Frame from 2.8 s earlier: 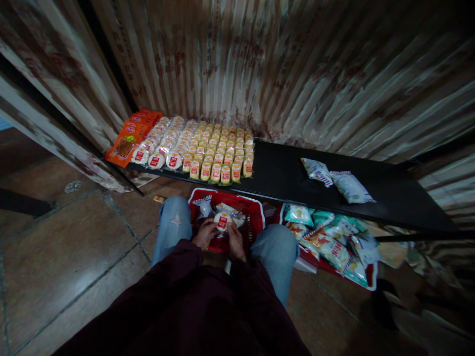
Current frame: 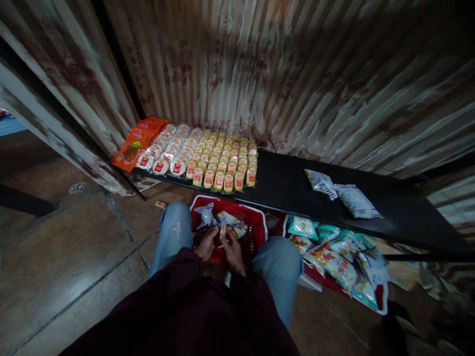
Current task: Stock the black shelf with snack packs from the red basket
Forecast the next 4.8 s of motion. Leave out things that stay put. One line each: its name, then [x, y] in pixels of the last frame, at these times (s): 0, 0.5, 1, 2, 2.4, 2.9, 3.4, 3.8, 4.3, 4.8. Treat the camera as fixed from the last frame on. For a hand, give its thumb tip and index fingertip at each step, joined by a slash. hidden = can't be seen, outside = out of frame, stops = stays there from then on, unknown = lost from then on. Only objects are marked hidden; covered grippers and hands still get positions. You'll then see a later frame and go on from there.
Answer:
round white snack pack with red label: [223, 231] [224, 231] [224, 227] [212, 202] [195, 186] [180, 175] [174, 173] [175, 170] stops
left hand: [220, 229]/[220, 231] [223, 235]/[218, 233] [220, 231]/[217, 228] [205, 211]/[208, 207] [189, 197]/[191, 192] [175, 185]/[175, 179] [170, 183]/[170, 177] [173, 179]/[172, 174] [177, 178]/[174, 172] [178, 176]/[175, 169]
right hand: [222, 236]/[222, 230] [230, 235]/[230, 229] [230, 233]/[231, 227] [218, 208]/[219, 201] [201, 191]/[201, 186] [185, 183]/[187, 173] [180, 181]/[182, 172] [181, 181]/[183, 170] [182, 180]/[183, 169] [189, 183]/[187, 172]

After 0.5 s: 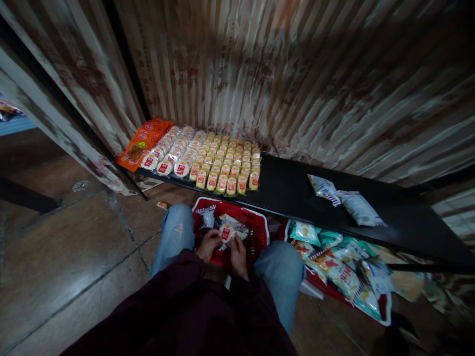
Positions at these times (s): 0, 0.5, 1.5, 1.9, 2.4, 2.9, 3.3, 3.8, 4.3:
round white snack pack with red label: [226, 233] [226, 229] [215, 204] [199, 187] [184, 176] [178, 174] [179, 172] stops
left hand: [225, 238]/[220, 235] [221, 234]/[219, 231] [208, 213]/[210, 209] [193, 199]/[194, 194] [178, 186]/[179, 181] [173, 184]/[174, 178] [176, 180]/[176, 175] [180, 179]/[178, 173] [182, 177]/[179, 170]
right hand: [232, 238]/[232, 232] [232, 236]/[233, 230] [221, 211]/[222, 203] [204, 193]/[205, 188] [188, 184]/[190, 175] [184, 183]/[185, 173] [185, 182]/[187, 172] [185, 181]/[187, 170] [193, 185]/[191, 174]

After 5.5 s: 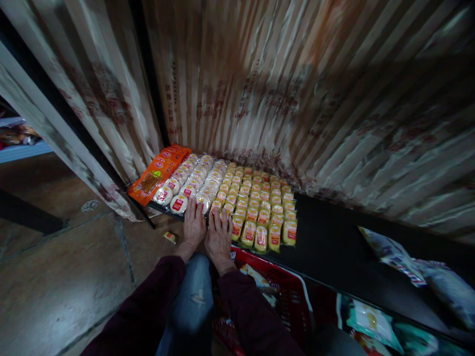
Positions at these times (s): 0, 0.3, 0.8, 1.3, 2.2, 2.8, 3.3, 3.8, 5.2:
left hand: [201, 216]/[202, 203] [202, 214]/[203, 202] [204, 213]/[204, 201] [201, 215]/[201, 202] [189, 215]/[181, 204] [190, 215]/[183, 202] [191, 216]/[184, 204] [213, 237]/[219, 227] [246, 195]/[248, 186]
right hand: [210, 228]/[210, 213] [211, 228]/[210, 212] [211, 225]/[212, 210] [210, 226]/[209, 213] [201, 225]/[199, 212] [194, 214]/[198, 204] [196, 220]/[196, 211] [219, 247]/[213, 235] [256, 201]/[255, 191]

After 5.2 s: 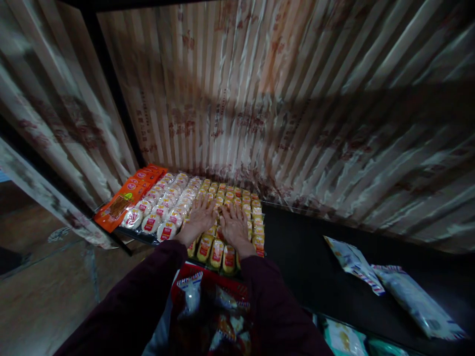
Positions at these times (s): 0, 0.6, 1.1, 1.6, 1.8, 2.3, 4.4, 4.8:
left hand: [214, 212]/[216, 203] [215, 208]/[213, 200] [209, 194]/[208, 189] [211, 189]/[209, 183] [213, 189]/[213, 184] [213, 188]/[213, 184] [219, 185]/[216, 189] [218, 184]/[219, 184]
right hand: [222, 217]/[222, 207] [221, 215]/[221, 206] [212, 195]/[213, 189] [215, 190]/[216, 185] [218, 186]/[219, 181] [217, 185]/[217, 184] unknown

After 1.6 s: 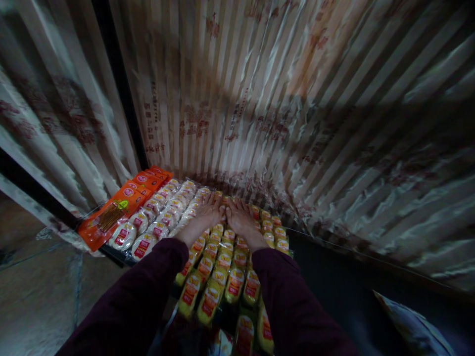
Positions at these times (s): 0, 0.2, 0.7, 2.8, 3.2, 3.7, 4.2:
left hand: [222, 207]/[220, 197] [225, 205]/[224, 199] [224, 205]/[225, 199] [232, 201]/[228, 205] [231, 200]/[231, 199] [233, 203]/[231, 203] [245, 209]/[244, 212]

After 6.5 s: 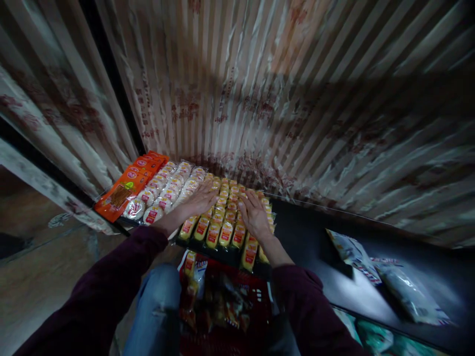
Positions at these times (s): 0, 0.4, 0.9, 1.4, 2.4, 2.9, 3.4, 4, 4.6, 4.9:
left hand: [217, 199]/[219, 192] [227, 238]/[229, 220] [231, 233]/[231, 217] [251, 252]/[255, 231] [248, 221]/[244, 207] [247, 219]/[244, 206] [242, 214]/[238, 202] [242, 200]/[237, 191] [250, 212]/[248, 200] [253, 217]/[250, 203]
right hand: [242, 205]/[240, 197] [255, 236]/[261, 223] [255, 234]/[260, 222] [264, 232]/[268, 221] [264, 219]/[265, 208] [262, 216]/[263, 205] [255, 213]/[255, 205] [257, 201]/[258, 194] [263, 206]/[265, 198] [260, 208]/[261, 199]

